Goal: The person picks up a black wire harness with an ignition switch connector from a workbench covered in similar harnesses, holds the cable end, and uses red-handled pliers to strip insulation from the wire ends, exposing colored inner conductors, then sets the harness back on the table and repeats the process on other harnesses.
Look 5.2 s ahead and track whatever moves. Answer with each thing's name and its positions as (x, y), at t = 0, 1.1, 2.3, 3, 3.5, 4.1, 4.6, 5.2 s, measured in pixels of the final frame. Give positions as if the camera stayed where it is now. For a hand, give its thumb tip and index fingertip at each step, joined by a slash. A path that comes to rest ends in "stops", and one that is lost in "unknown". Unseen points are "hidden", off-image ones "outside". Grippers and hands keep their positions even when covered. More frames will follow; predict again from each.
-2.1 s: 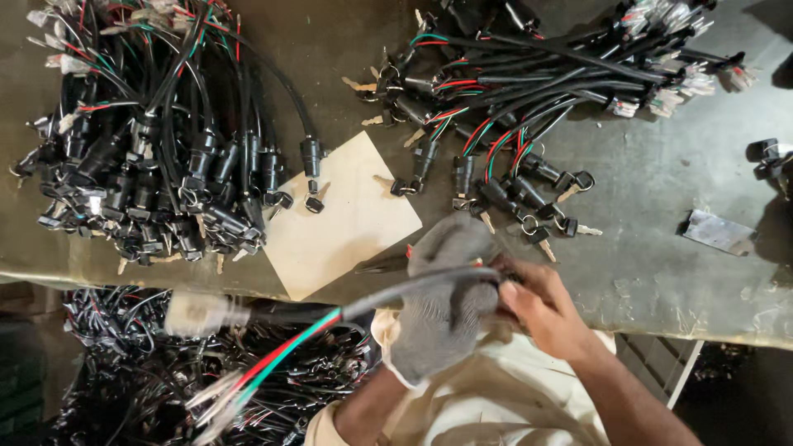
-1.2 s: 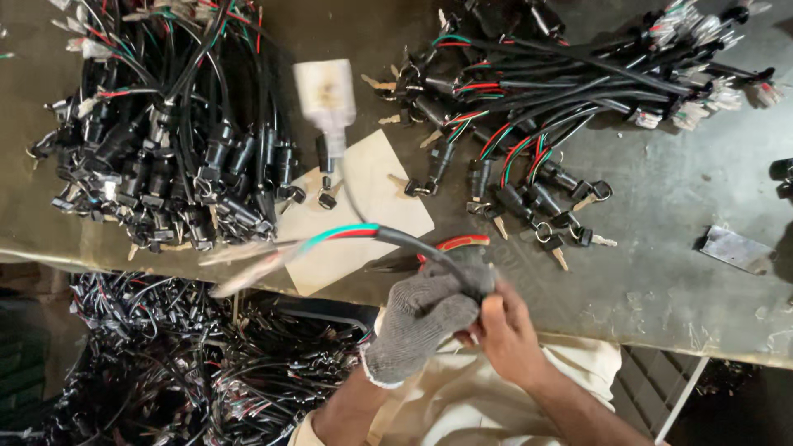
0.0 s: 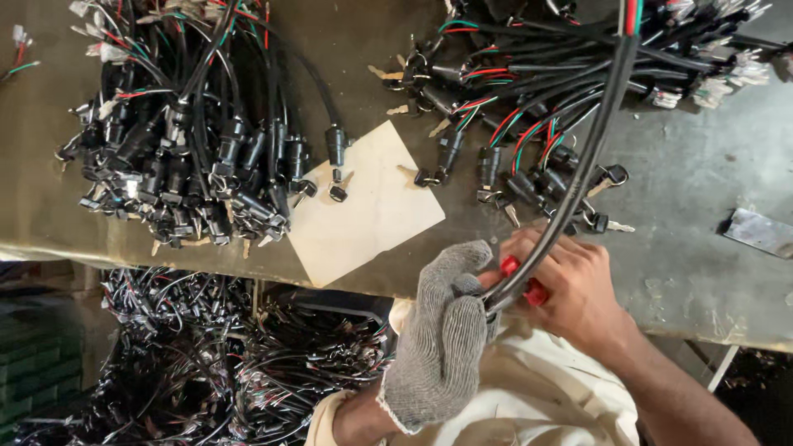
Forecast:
red-handled pliers: (518, 279) (533, 284) (498, 245) stops
black ignition switch harness: (582, 180) (635, 197) (238, 98) (309, 131) stops
black ignition switch harness: hidden hidden hidden (571, 156) (635, 228) (516, 295) (717, 405) (410, 244)
left hand: (486, 278)/(518, 267) (488, 293)/(471, 256) (268, 170)/(204, 122) (491, 234)/(444, 187) (504, 291)/(514, 267) (469, 311)/(510, 278) (652, 419)/(646, 394) (503, 264)/(501, 237)
right hand: (507, 288)/(511, 253) (528, 291)/(544, 270) (485, 205)/(496, 167) (588, 184)/(589, 166) (543, 294)/(523, 296) (491, 328)/(501, 321) outside (518, 294)/(524, 261)

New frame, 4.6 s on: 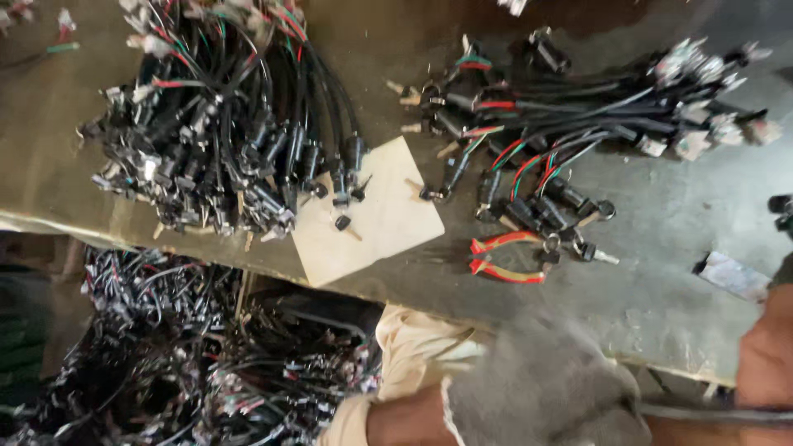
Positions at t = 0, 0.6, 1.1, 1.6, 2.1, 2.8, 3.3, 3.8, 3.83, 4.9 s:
red-handled pliers: (486, 258) (486, 258) (486, 258) (486, 258) (486, 258) (486, 258) (473, 256) (537, 301) (532, 291) (517, 300)
black ignition switch harness: (682, 413) (410, 251) (404, 330) (412, 277) (434, 256) (440, 216) (452, 162) (577, 194) (587, 197) (576, 210)
left hand: (624, 430)/(620, 407) (497, 275)/(498, 250) (510, 317)/(504, 289) (520, 319)/(508, 281) (521, 329)/(527, 302) (493, 310)/(503, 302) (451, 280)/(459, 255) (508, 341)/(490, 283) (509, 343)/(489, 279) (492, 328)/(473, 272)
right hand: outside/(779, 350) (507, 311)/(515, 281) (527, 306)/(524, 273) (519, 320)/(529, 282) (525, 315)/(507, 295) (493, 328)/(471, 313) (476, 300)/(498, 246) (516, 314)/(510, 294) (519, 307)/(512, 284) (509, 321)/(509, 286)

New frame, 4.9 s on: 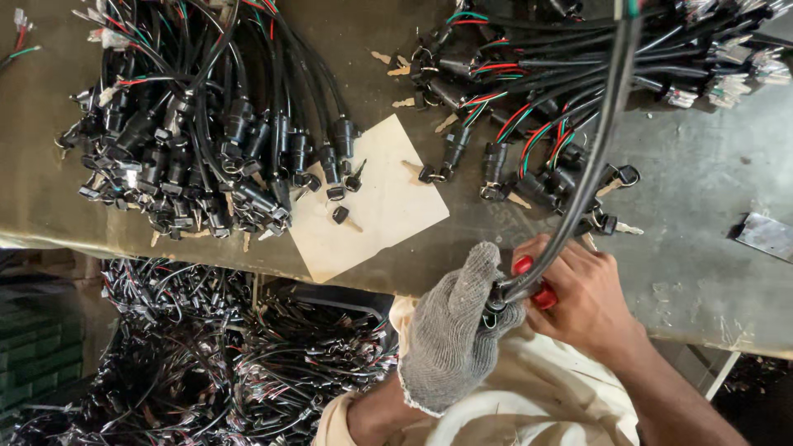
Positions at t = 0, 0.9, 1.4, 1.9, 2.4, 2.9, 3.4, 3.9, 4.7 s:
red-handled pliers: (533, 282) (533, 290) (540, 300) (523, 250) stops
black ignition switch harness: (595, 173) (635, 169) (613, 188) (234, 91) (298, 52) stops
black ignition switch harness: (564, 116) (564, 116) (564, 116) (564, 116) (598, 204) (625, 251) (528, 294) (611, 363) (478, 189)
left hand: (507, 309)/(482, 253) (479, 286)/(485, 238) (511, 335)/(507, 301) (308, 168)/(197, 120) (557, 261)/(524, 164) (503, 283)/(500, 242) (417, 265)/(478, 276) (600, 360)/(596, 317) (501, 277)/(527, 257)
right hand: (526, 297)/(523, 261) (505, 307)/(526, 270) (509, 298)/(507, 266) (502, 224)/(500, 186) (622, 190)/(597, 199) (545, 291)/(554, 278) (505, 317)/(508, 308) (613, 355)/(652, 352) (543, 280)/(478, 277)

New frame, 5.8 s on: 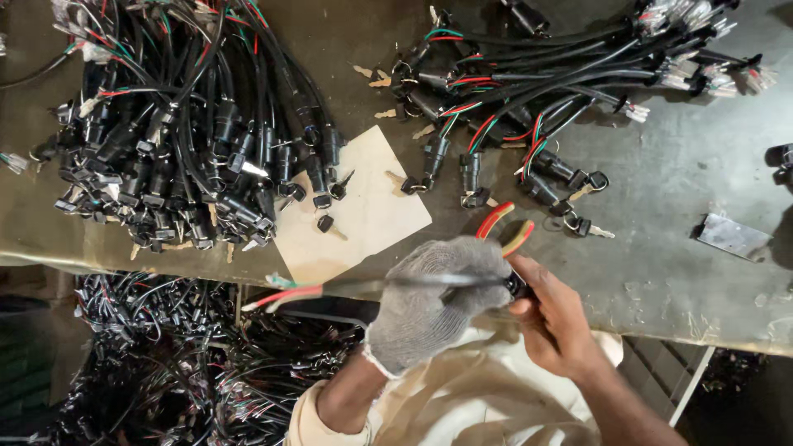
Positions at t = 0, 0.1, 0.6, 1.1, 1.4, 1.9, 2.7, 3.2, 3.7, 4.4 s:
red-handled pliers: (498, 235) (498, 235) (498, 235) (498, 235) (498, 235) (546, 248) (536, 280) (517, 284) (527, 299) (530, 311)
black ignition switch harness: (415, 282) (413, 243) (437, 254) (421, 233) (423, 153) (490, 164) (561, 206) (576, 191) (565, 199) (620, 200)
left hand: (500, 294)/(493, 269) (494, 288)/(490, 247) (503, 287)/(515, 256) (494, 305)/(502, 301) (492, 282)/(474, 216) (491, 285)/(471, 255) (494, 345)/(476, 265) (518, 332)/(485, 263) (523, 332)/(489, 270) (493, 320)/(489, 262)
right hand: (525, 298)/(513, 259) (520, 284)/(506, 256) (513, 269)/(520, 292) (495, 311)/(478, 306) (479, 284)/(493, 232) (526, 277)/(541, 242) (505, 297)/(525, 274) (495, 305)/(501, 259) (516, 311)/(521, 284) (511, 323)/(526, 294)

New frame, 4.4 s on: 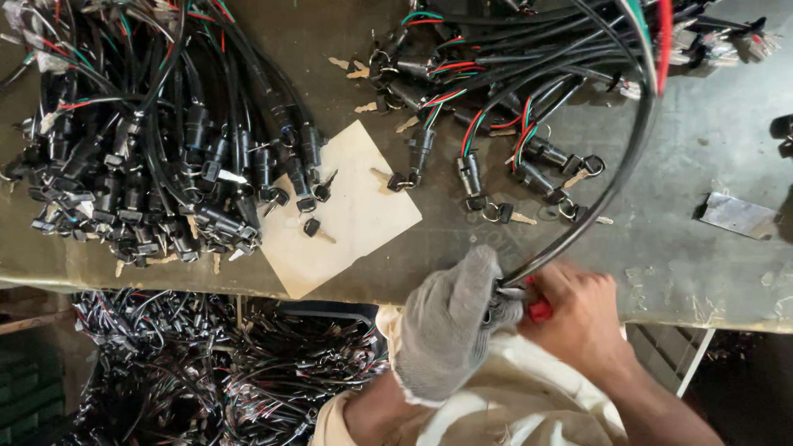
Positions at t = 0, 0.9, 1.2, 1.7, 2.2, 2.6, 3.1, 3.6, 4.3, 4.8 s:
red-handled pliers: (530, 300) (542, 293) (502, 249) (530, 239) stops
black ignition switch harness: (619, 180) (594, 199) (397, 149) hidden hidden hidden hidden hidden hidden hidden
black ignition switch harness: (496, 99) (496, 99) (496, 99) (511, 99) (622, 225) (458, 318) (633, 361) (603, 183) (366, 288) (378, 260)
left hand: (491, 312)/(483, 254) (508, 332)/(510, 265) (419, 247)/(360, 192) (466, 197)/(436, 138) (519, 288)/(516, 272) (398, 264)/(443, 258) (545, 335)/(552, 325) (497, 267)/(520, 279) (485, 299)/(466, 278) (506, 293)/(484, 272)
right hand: (512, 311)/(526, 281) (511, 292)/(512, 258) (483, 276)/(507, 215) (519, 113)/(498, 103) (624, 240)/(572, 250) (477, 339)/(472, 307) (633, 360)/(635, 354) (735, 181)/(696, 171) (520, 278)/(501, 245) (513, 287)/(513, 254)

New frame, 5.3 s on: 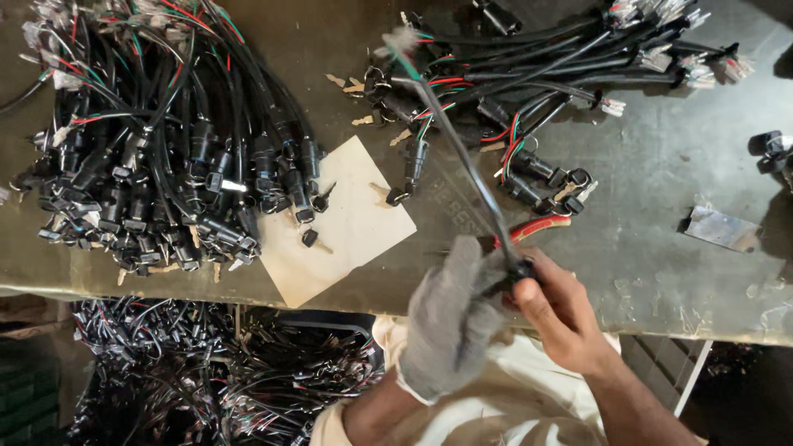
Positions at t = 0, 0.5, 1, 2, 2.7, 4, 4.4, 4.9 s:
red-handled pliers: (520, 235) (520, 235) (520, 235) (565, 276) (514, 295) (521, 305) (515, 297) (526, 305)
black ignition switch harness: (473, 180) (442, 211) (487, 300) (523, 196) (527, 205) (555, 222) (541, 213) (558, 262)
left hand: (486, 302)/(466, 244) (504, 316)/(514, 269) (515, 341)/(522, 324) (488, 306)/(492, 272) (503, 329)/(471, 252) (471, 314)/(474, 276) (486, 304)/(467, 244) (522, 352)/(502, 277)
right hand: (521, 286)/(502, 270) (506, 294)/(496, 290) (522, 347)/(483, 326) (526, 288)/(521, 244) (509, 302)/(496, 267) (511, 312)/(520, 291) (501, 314)/(512, 280) (470, 301)/(495, 274)

